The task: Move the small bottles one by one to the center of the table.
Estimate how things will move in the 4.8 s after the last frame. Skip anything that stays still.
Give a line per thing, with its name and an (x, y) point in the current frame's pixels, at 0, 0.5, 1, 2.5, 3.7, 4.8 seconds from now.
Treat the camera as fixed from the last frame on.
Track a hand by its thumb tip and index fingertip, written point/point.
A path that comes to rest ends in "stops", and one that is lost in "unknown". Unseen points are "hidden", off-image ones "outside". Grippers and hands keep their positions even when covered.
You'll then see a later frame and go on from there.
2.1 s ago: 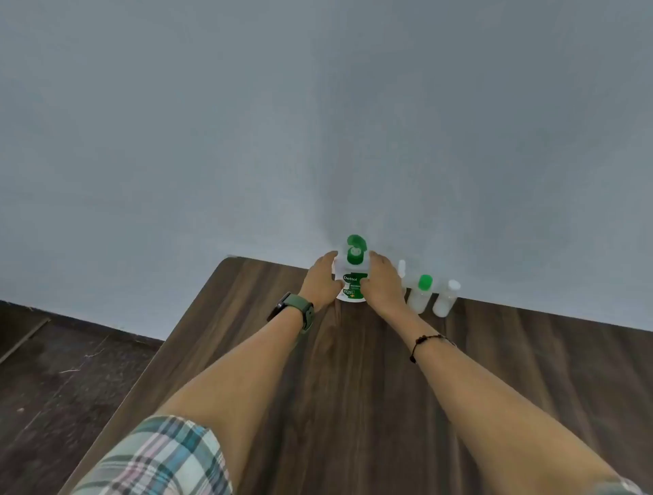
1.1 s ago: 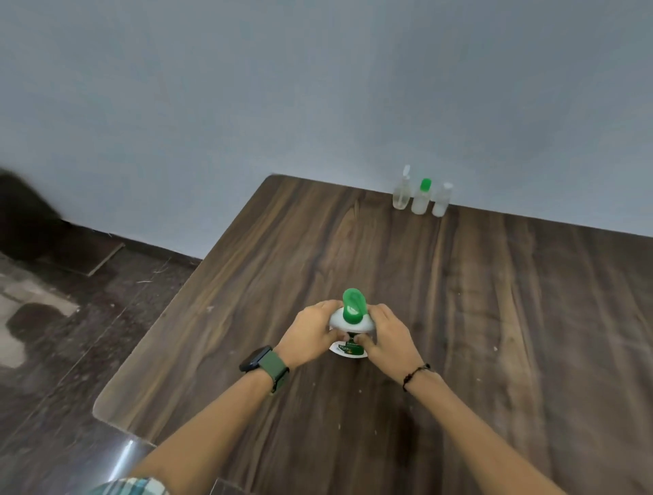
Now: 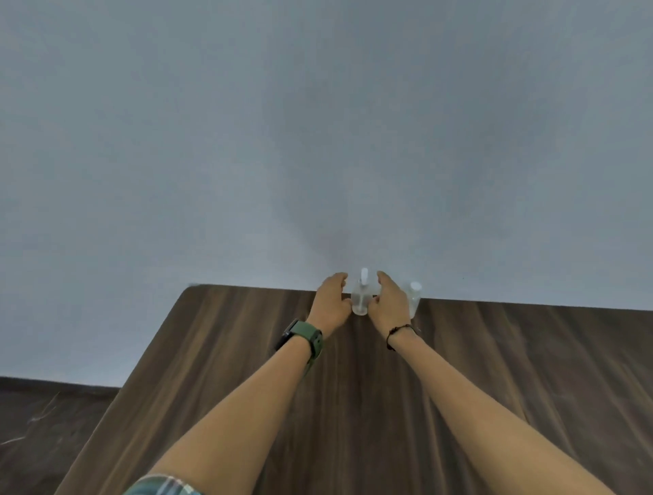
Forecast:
small clear rounded dispenser bottle: (360, 300) (358, 311) (442, 424) outside stops
small bottle with green cap: (387, 298) (387, 298) (387, 298) (387, 298) (387, 298) (417, 355)
white pump head with tube: (364, 278) (358, 290) (459, 390) outside outside outside
left hand: (349, 300)/(344, 273) (355, 304)/(360, 301) (446, 419)/(437, 426) outside (414, 335)/(404, 304) (427, 370)/(413, 341)
right hand: (374, 297)/(379, 272) (364, 299)/(359, 295) (451, 423)/(444, 407) outside (451, 359)/(442, 328) (426, 375)/(429, 346)

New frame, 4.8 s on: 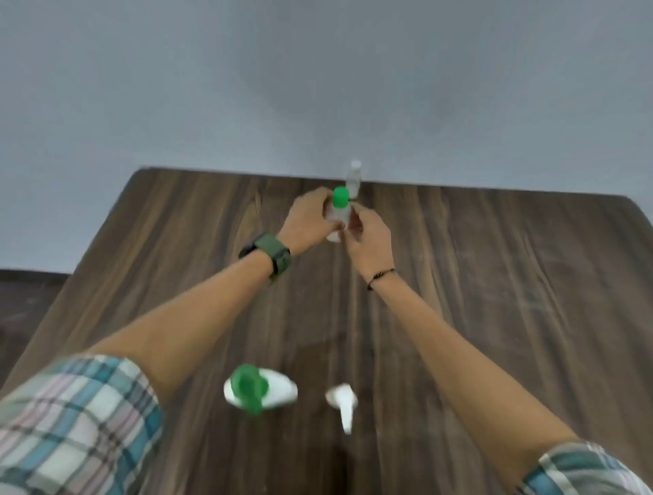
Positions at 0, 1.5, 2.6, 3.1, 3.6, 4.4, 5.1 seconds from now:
small bottle with green cap: (338, 213) (401, 407) stops
small bottle with white cap: (353, 180) (353, 180) (353, 180) (364, 189) (472, 319) (447, 413) (455, 413)
left hand: (342, 222)/(335, 200) (405, 473)/(373, 416) (350, 186)/(338, 166) (360, 191)/(363, 183) (470, 320)/(464, 319) (451, 438)/(442, 406) (461, 434)/(447, 385)
right hand: (342, 228)/(350, 206) (427, 422)/(422, 377) (370, 197)/(374, 176) (368, 195)/(365, 188) (467, 327)/(470, 316) (448, 427)/(446, 404) (446, 431)/(463, 382)

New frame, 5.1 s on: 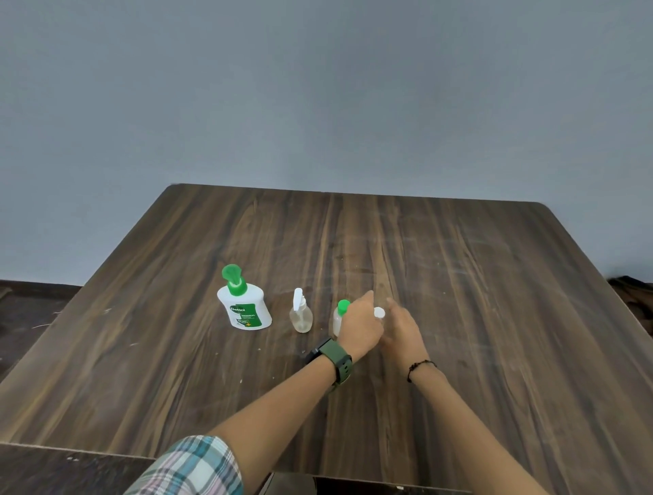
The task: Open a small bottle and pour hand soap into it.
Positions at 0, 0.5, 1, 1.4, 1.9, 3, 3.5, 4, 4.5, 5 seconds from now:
white Dettol hand soap bottle with green pump: (244, 304) (244, 304) (244, 304) (244, 304) (244, 304) (244, 304) (244, 304) (272, 337) (325, 382) (325, 387)
small clear rounded dispenser bottle: (301, 318) (301, 318) (301, 318) (300, 316) (288, 355) (258, 355) (241, 352) (232, 363) (283, 380) (286, 378)
white pump head with tube: (298, 299) (298, 299) (298, 299) (296, 308) (273, 340) (283, 355) (274, 389) stops
left hand: (374, 315)/(369, 291) (259, 321)/(264, 293) (279, 335)/(273, 302) (304, 319)/(301, 313) (294, 358)/(294, 347) (267, 354)/(265, 345) (249, 346)/(248, 337) (241, 354)/(238, 348) (296, 381)/(295, 374) (304, 395)/(304, 368)
right hand: (370, 326)/(385, 298) (267, 321)/(270, 275) (293, 314)/(294, 283) (283, 313)/(295, 306) (290, 336)/(283, 319) (301, 335)/(294, 322) (240, 309)/(238, 263) (261, 339)/(262, 297) (311, 384)/(345, 338) (307, 376)/(326, 334)

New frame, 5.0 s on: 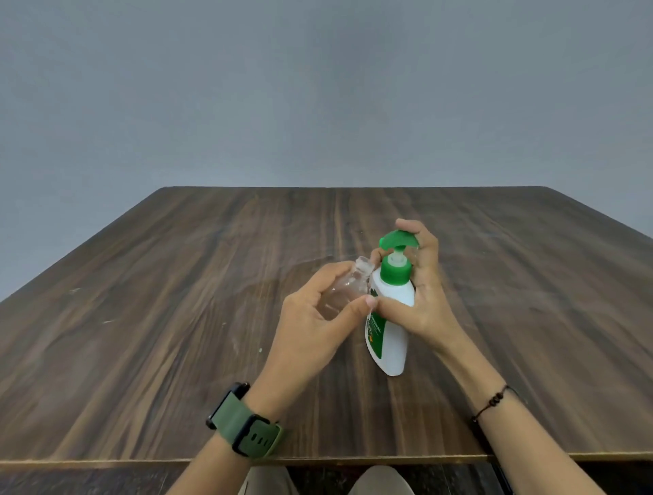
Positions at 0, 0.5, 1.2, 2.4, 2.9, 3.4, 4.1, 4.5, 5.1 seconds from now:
white Dettol hand soap bottle with green pump: (391, 312) (384, 314) (373, 312) (383, 303) (378, 296) (381, 284) stops
small clear rounded dispenser bottle: (342, 292) (345, 272) (321, 276) (314, 283) (303, 279) (301, 281) (308, 283) stops
left hand: (376, 299)/(370, 266) (374, 276)/(369, 244) (344, 282)/(334, 265) (307, 260)/(321, 265) (299, 255)/(313, 256) (293, 255)/(309, 255) (302, 258)/(315, 259) (305, 258)/(318, 261) (307, 258)/(320, 260)
right hand: (367, 294)/(393, 220) (361, 313)/(386, 226) (343, 310)/(357, 229) (360, 304)/(352, 238) (352, 300)/(340, 221) (356, 291)/(352, 205) (365, 292)/(340, 226) (360, 287)/(342, 226) (362, 284)/(348, 225)

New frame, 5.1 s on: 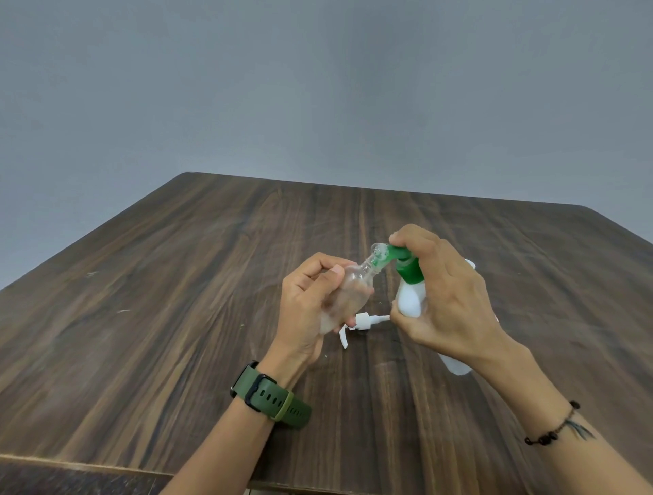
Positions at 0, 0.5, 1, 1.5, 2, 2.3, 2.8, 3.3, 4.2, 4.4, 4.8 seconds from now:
white Dettol hand soap bottle with green pump: (419, 306) (417, 306) (419, 308) (421, 305) (423, 309) (409, 317) (413, 323) (432, 336) (436, 342) stops
small clear rounded dispenser bottle: (346, 294) (350, 287) (357, 287) (362, 290) (363, 284) (364, 276) (370, 281) (385, 290) stops
left hand: (343, 269)/(356, 272) (344, 262)/(359, 265) (353, 261)/(366, 265) (358, 263)/(370, 267) (358, 258)/(370, 264) (361, 250)/(370, 256) (367, 255)/(377, 262) (383, 263)/(394, 269) (397, 264)/(407, 274) stops
right hand: (399, 303)/(392, 237) (389, 299)/(395, 228) (391, 299)/(401, 231) (393, 291)/(406, 234) (390, 293)/(406, 231) (368, 292)/(410, 219) (371, 296)/(417, 233) (465, 272)/(440, 246) (471, 272)/(452, 255) stops

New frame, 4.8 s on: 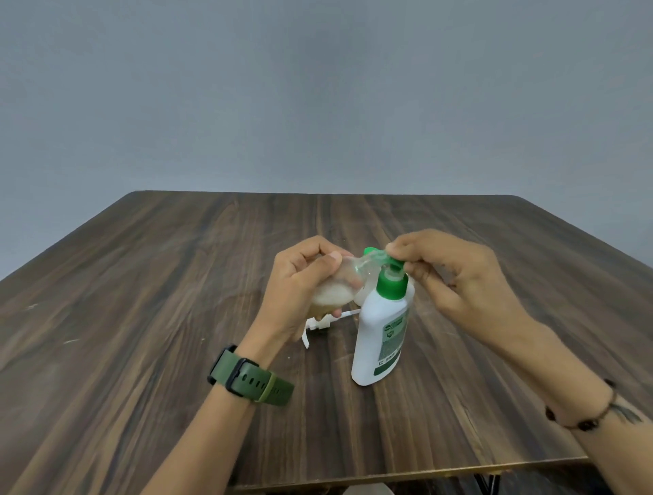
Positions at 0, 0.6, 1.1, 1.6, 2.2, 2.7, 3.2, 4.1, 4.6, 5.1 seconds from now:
small clear rounded dispenser bottle: (336, 285) (337, 286) (338, 290) (341, 290) (342, 291) (342, 299) (346, 296) stops
right hand: (405, 260)/(391, 249) (407, 260)/(392, 252) (401, 265)/(389, 262) (380, 243)/(393, 252) (367, 252)/(398, 257) (365, 250)/(390, 249) (382, 246)/(374, 240) (383, 245)/(375, 237) stops

